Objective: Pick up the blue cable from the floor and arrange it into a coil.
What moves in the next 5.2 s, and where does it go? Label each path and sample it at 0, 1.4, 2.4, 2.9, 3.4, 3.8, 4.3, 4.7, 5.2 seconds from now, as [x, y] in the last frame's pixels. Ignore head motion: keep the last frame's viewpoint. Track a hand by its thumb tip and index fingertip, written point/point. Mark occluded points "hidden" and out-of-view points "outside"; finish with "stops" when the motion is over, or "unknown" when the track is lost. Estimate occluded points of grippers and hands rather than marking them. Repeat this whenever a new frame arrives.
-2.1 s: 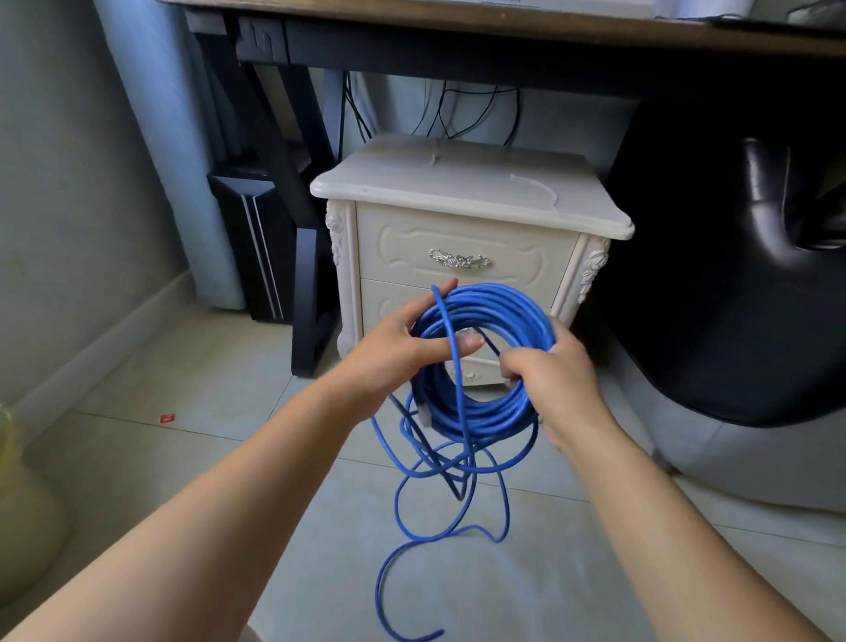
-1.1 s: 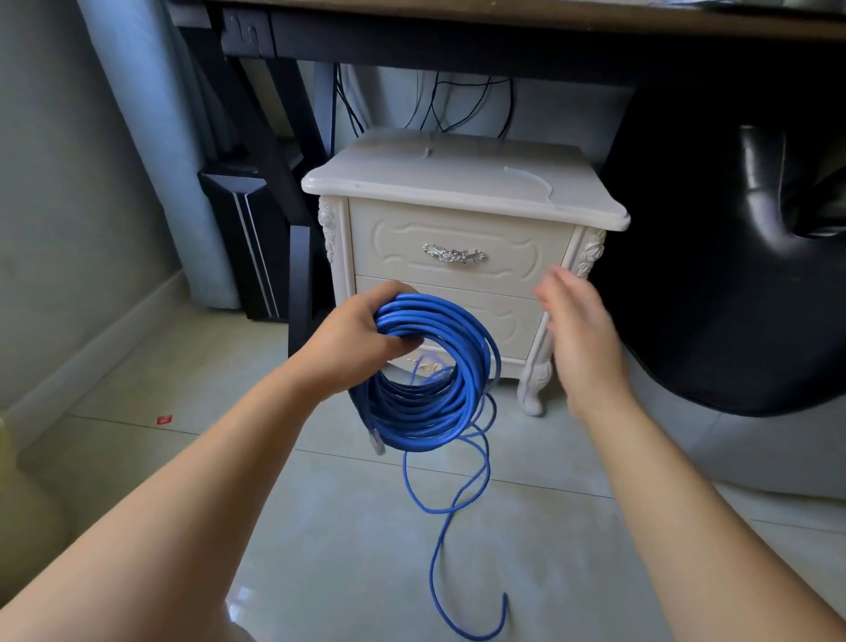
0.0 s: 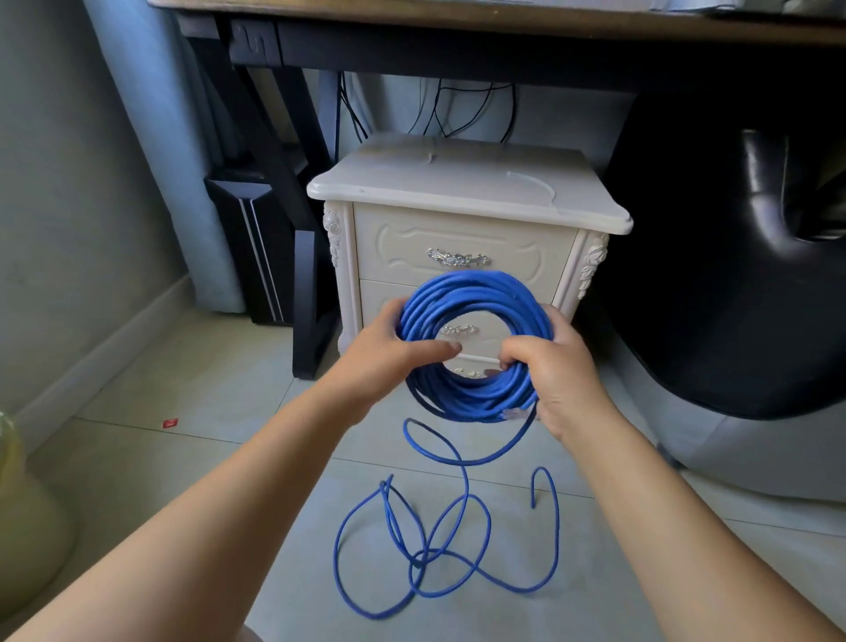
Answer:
blue network cable: [473, 351] [477, 346] [454, 342] [475, 325] [467, 382] [466, 366] [452, 333] [479, 345] [458, 400]
left hand: [457, 348]/[439, 308] [465, 356]/[442, 295] [432, 318]/[423, 315] [458, 337]/[454, 341] [459, 383]/[472, 313] [437, 349]/[433, 330] [432, 338]/[426, 335] [465, 343]/[438, 312] [454, 395]/[466, 324]
right hand: [502, 359]/[505, 327] [501, 361]/[506, 337] [465, 345]/[485, 314] [484, 355]/[498, 328] [486, 380]/[461, 342] [472, 337]/[481, 300] [466, 329]/[481, 314] [497, 343]/[509, 323] [472, 389]/[455, 346]

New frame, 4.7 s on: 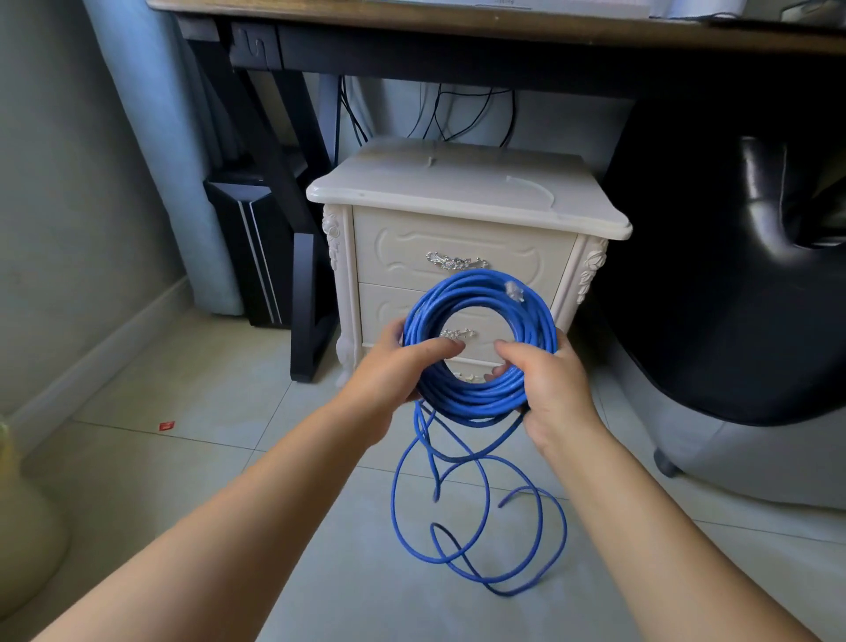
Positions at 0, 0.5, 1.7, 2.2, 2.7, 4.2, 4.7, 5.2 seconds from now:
blue network cable: [478, 351] [456, 406] [469, 356] [464, 410] [446, 365] [454, 359] [480, 341] [461, 396]
left hand: [464, 348]/[438, 317] [453, 401]/[465, 330] [448, 357]/[441, 336] [450, 385]/[467, 345] [420, 347]/[420, 321] [415, 342]/[413, 330] [474, 360]/[451, 338] [459, 397]/[466, 319]
right hand: [496, 348]/[509, 329] [471, 394]/[454, 351] [495, 367]/[504, 338] [466, 398]/[456, 346] [459, 356]/[486, 299] [471, 336]/[474, 320] [491, 357]/[513, 328] [483, 386]/[457, 327]

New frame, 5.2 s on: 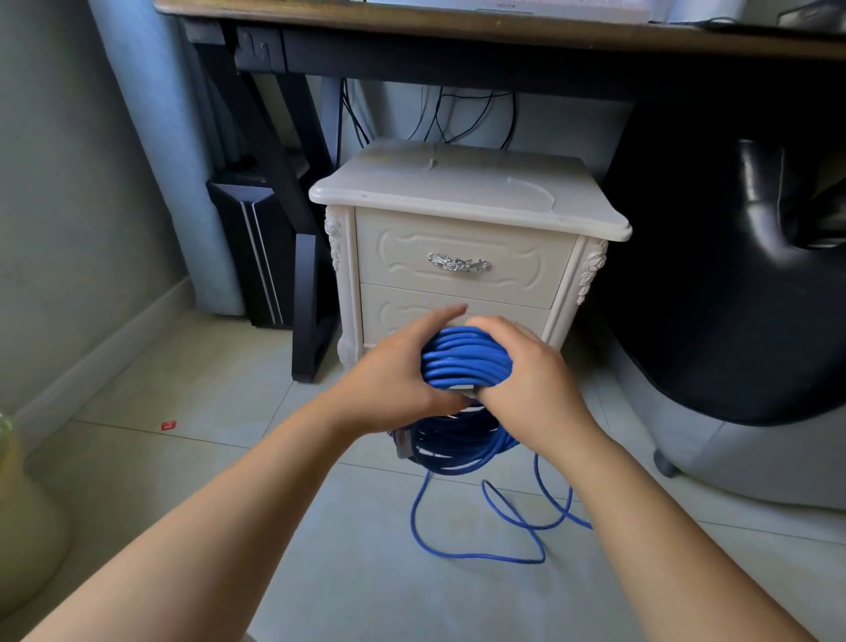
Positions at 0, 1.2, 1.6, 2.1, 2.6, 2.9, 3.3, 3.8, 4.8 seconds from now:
blue network cable: [463, 394] [479, 338] [469, 386] [467, 383] [446, 334] [468, 341] [474, 372] [477, 393] [489, 346]
left hand: [461, 396]/[468, 318] [460, 341]/[452, 330] [459, 387]/[471, 301] [438, 362]/[441, 340] [415, 330]/[410, 324] [436, 343]/[433, 331] [458, 369]/[446, 293] [452, 373]/[450, 349] [458, 352]/[446, 290]
right hand: [485, 385]/[459, 326] [494, 351]/[507, 329] [489, 378]/[469, 336] [472, 358]/[483, 306] [506, 303]/[479, 304] [477, 348]/[484, 339] [491, 368]/[489, 329] [481, 364]/[482, 316] [508, 355]/[520, 319]

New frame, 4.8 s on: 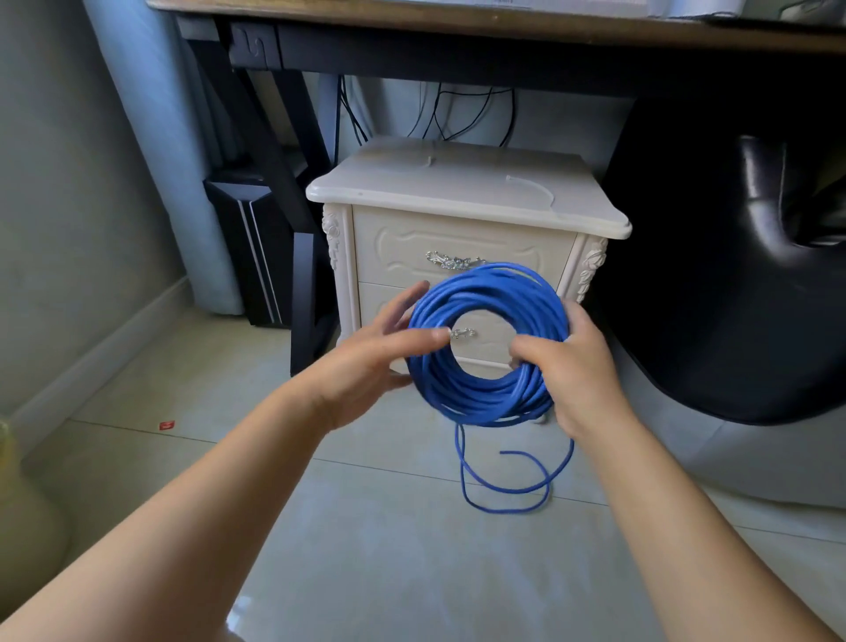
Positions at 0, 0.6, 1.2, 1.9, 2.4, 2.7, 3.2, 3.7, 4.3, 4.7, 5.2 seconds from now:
blue network cable: [486, 345] [465, 394] [444, 334] [457, 414] [448, 349] [444, 332] [473, 377] [466, 419] [463, 357] [453, 332] [479, 354]
left hand: [455, 352]/[443, 289] [437, 373]/[435, 341] [423, 339]/[417, 329] [436, 394]/[445, 360] [411, 339]/[407, 333] [412, 335]/[411, 332] [469, 382]/[447, 283] [446, 398]/[452, 372] [423, 352]/[416, 339] [425, 347]/[423, 345] [467, 358]/[446, 283]
right hand: [506, 355]/[519, 318] [469, 364]/[478, 309] [453, 359]/[469, 340] [471, 401]/[451, 339] [539, 292]/[467, 332] [451, 344]/[471, 324] [495, 376]/[484, 323] [470, 402]/[458, 345] [484, 332]/[498, 308] [463, 343]/[481, 328] [501, 365]/[507, 310]

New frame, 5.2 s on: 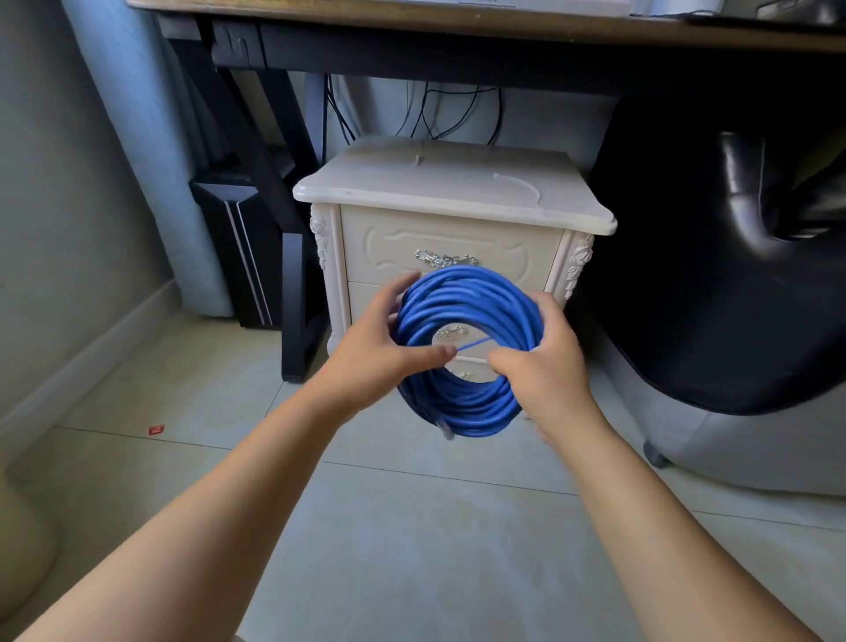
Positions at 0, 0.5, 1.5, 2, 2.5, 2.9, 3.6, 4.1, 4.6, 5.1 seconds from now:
blue network cable: [467, 351] [461, 381] [455, 329] [468, 343] [448, 385] [443, 341] [496, 311] [472, 329] [442, 354] [448, 364]
left hand: [455, 355]/[433, 280] [430, 366]/[425, 344] [431, 345]/[430, 342] [455, 346]/[430, 277] [424, 375]/[421, 355] [408, 337]/[398, 324] [464, 439]/[464, 336] [459, 323]/[433, 317] [422, 355]/[412, 326] [412, 359]/[410, 331]
right hand: [489, 361]/[494, 306] [460, 358]/[467, 286] [464, 347]/[478, 332] [498, 356]/[497, 310] [456, 362]/[450, 309] [461, 331]/[474, 307] [498, 330]/[505, 327] [476, 356]/[488, 335] [467, 363]/[479, 320] [464, 340]/[496, 252]

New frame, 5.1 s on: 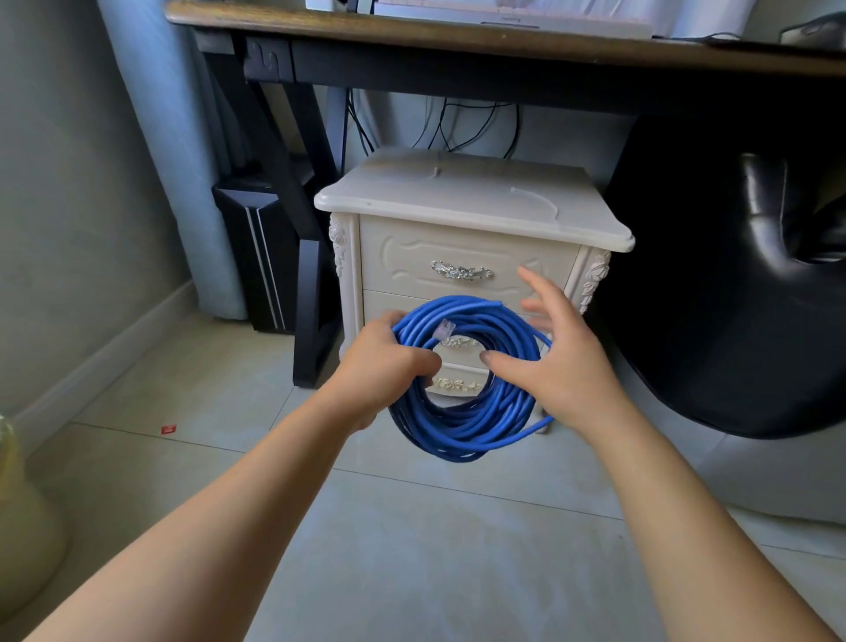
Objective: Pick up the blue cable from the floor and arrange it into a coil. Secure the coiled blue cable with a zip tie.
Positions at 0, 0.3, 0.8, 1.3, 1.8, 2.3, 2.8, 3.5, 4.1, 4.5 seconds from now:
blue network cable: [465, 377] [459, 388] [454, 371] [449, 335] [436, 333] [355, 377] [308, 394] [317, 390] [354, 383] [405, 391]
white zip tie: [545, 199] [545, 199] [545, 199] [532, 167] [456, 302] [370, 457] [362, 485] [381, 412] [395, 268] [366, 354]
left hand: [430, 371]/[428, 343] [438, 376]/[436, 353] [438, 358]/[434, 345] [431, 322]/[423, 314] [416, 321]/[410, 317] [341, 363]/[335, 355] [300, 377]/[292, 371] [309, 371]/[303, 368] [344, 366]/[343, 366] [397, 372]/[401, 365]
right hand: [483, 354]/[516, 268] [468, 357]/[460, 293] [460, 322]/[449, 285] [560, 217]/[545, 214] [550, 203]/[517, 188] [438, 365]/[422, 367] [366, 480]/[379, 480] [398, 429]/[396, 428] [454, 305]/[453, 302] [436, 346]/[435, 344]

